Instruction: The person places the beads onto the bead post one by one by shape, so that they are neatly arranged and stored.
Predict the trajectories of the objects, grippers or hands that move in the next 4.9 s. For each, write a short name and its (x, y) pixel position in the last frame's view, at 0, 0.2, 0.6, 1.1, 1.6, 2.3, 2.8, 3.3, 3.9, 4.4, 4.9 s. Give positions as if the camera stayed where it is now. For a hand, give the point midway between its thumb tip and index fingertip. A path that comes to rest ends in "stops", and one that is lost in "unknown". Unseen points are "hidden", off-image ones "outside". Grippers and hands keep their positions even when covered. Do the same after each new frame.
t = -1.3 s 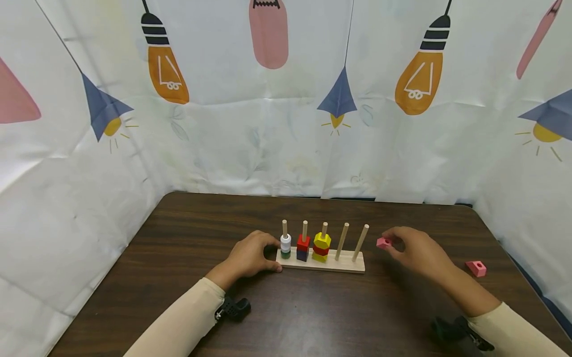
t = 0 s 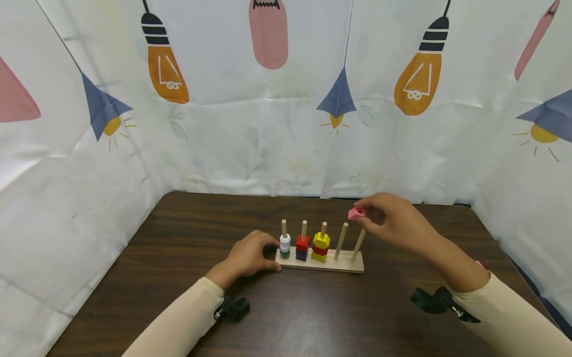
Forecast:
pink trapezoid bead: (356, 214) (349, 217) (344, 225) (340, 240) (337, 255) stops
pink trapezoid bead: (476, 267) (476, 267) (476, 267) (476, 267) (476, 267) (476, 267) (476, 267) (476, 267) (473, 266) (445, 259) (415, 245)
right hand: (349, 219) (342, 221) (338, 228) (339, 229) (335, 241) (351, 246) (405, 247) (452, 253) (472, 269) (442, 261) (409, 249)

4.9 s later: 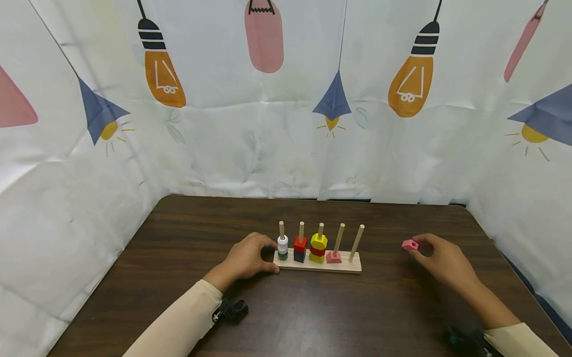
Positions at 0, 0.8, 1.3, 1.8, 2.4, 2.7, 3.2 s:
pink trapezoid bead: (410, 245) (393, 229) (383, 219) (365, 216) (347, 219) (344, 221) (340, 233)
right hand: (405, 249) (391, 234) (380, 224) (362, 221) (343, 225) (340, 228) (337, 235)

